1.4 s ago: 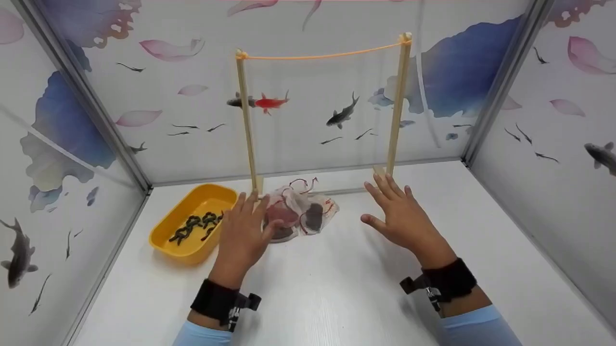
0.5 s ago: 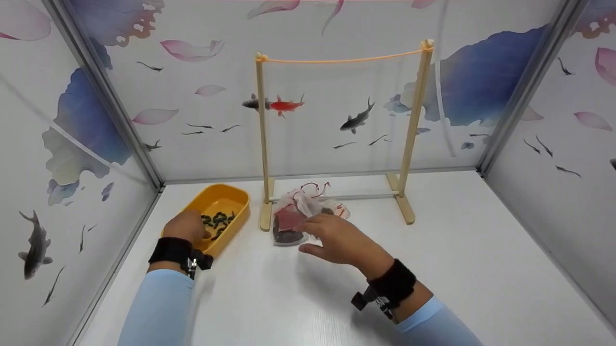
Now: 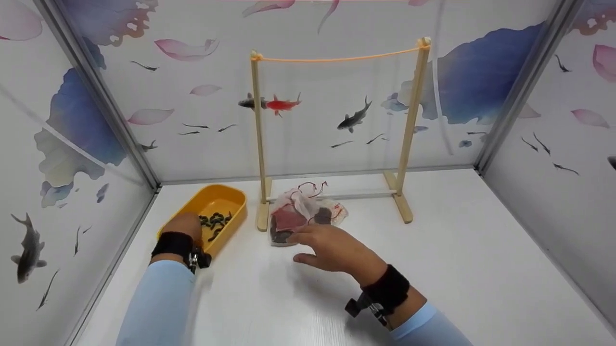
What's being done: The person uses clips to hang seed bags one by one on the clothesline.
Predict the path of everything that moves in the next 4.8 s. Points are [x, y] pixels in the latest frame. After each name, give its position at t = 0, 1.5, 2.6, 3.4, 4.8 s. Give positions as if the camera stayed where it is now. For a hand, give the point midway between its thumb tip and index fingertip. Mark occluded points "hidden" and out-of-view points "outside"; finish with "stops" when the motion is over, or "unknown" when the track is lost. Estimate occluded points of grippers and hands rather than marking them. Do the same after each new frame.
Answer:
mesh bag with red contents: [286, 216] [286, 216] [286, 216] [299, 219] [287, 141]
dark green clip: hidden [332, 193] [341, 185] [340, 186] [322, 83]
left hand: [206, 242] [335, 194] [299, 201] [291, 210] [280, 126]
right hand: [295, 252] [343, 201] [353, 187] [353, 189] [335, 83]

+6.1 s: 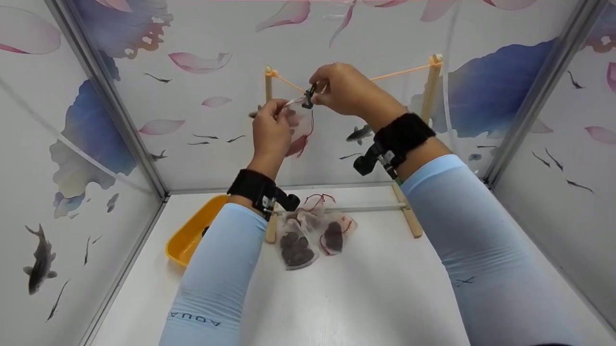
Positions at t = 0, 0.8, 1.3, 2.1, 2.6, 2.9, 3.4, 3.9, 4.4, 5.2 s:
dark green clip: hidden hidden hidden hidden hidden hidden [274, 191] [325, 194] [336, 195] [343, 192]
left hand: [295, 108] [255, 197] [232, 232] [223, 252] [218, 254] [217, 244] [275, 203] [326, 204] [336, 205] [289, 216]
right hand: [316, 95] [349, 179] [295, 243] [288, 260] [291, 258] [297, 251] [327, 212] [339, 198] [334, 206] [354, 198]

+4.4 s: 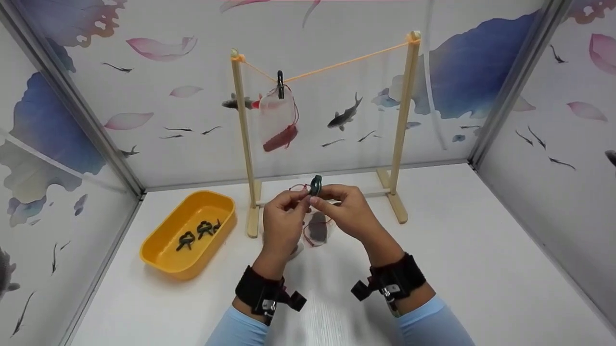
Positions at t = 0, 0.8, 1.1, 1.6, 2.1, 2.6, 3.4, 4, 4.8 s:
mesh bag of round brown seeds: [268, 247] [268, 247] [282, 241] [281, 243] [283, 244] [280, 243] [265, 215] [246, 152] [252, 118]
dark green clip: [316, 185] [323, 182] [326, 189] [325, 190] [322, 186] [324, 185] [332, 177] [314, 124] [271, 73]
left hand: [316, 196] [270, 208] [268, 225] [272, 229] [272, 227] [272, 218] [260, 194] [243, 131] [252, 91]
right hand: [314, 198] [334, 187] [338, 189] [331, 184] [330, 188] [332, 190] [342, 183] [329, 124] [282, 63]

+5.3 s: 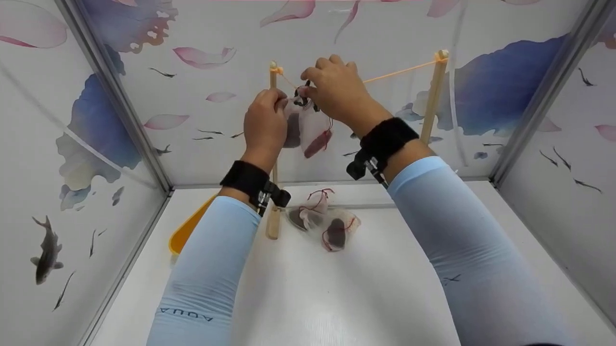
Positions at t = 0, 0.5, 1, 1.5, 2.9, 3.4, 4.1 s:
mesh bag of round brown seeds: [292, 127] [301, 139] stops
dark green clip: [211, 236] [211, 236] [211, 236] hidden hidden hidden [249, 197]
left hand: [292, 102] [300, 126] [288, 188] [239, 207] [222, 246] [224, 247] [256, 195]
right hand: [307, 87] [332, 107] [369, 162] [328, 211] [285, 268] [288, 265] [308, 229]

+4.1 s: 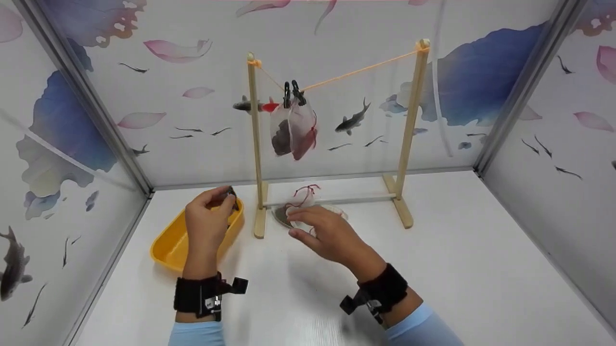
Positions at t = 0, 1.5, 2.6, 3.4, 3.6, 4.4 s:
mesh bag with small dark seed clump: [322, 230] [322, 230] [324, 229] [299, 214] [278, 206] [263, 131]
dark green clip: [231, 196] [310, 190] [329, 195] [329, 194] [329, 191] [305, 81]
left hand: [238, 193] [301, 200] [303, 217] [291, 193] [278, 174] [267, 96]
right hand: [293, 227] [322, 198] [342, 196] [342, 198] [343, 193] [323, 82]

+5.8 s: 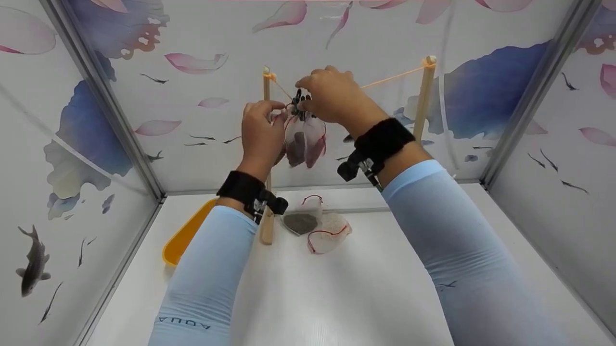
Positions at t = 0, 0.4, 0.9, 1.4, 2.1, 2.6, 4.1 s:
dark green clip: [223, 234] [223, 234] [223, 234] hidden hidden hidden [311, 216]
left hand: [290, 112] [294, 154] [280, 201] [243, 222] [233, 241] [221, 253] [310, 210]
right hand: [304, 100] [333, 122] [346, 191] [307, 241] [295, 261] [298, 259] [334, 222]

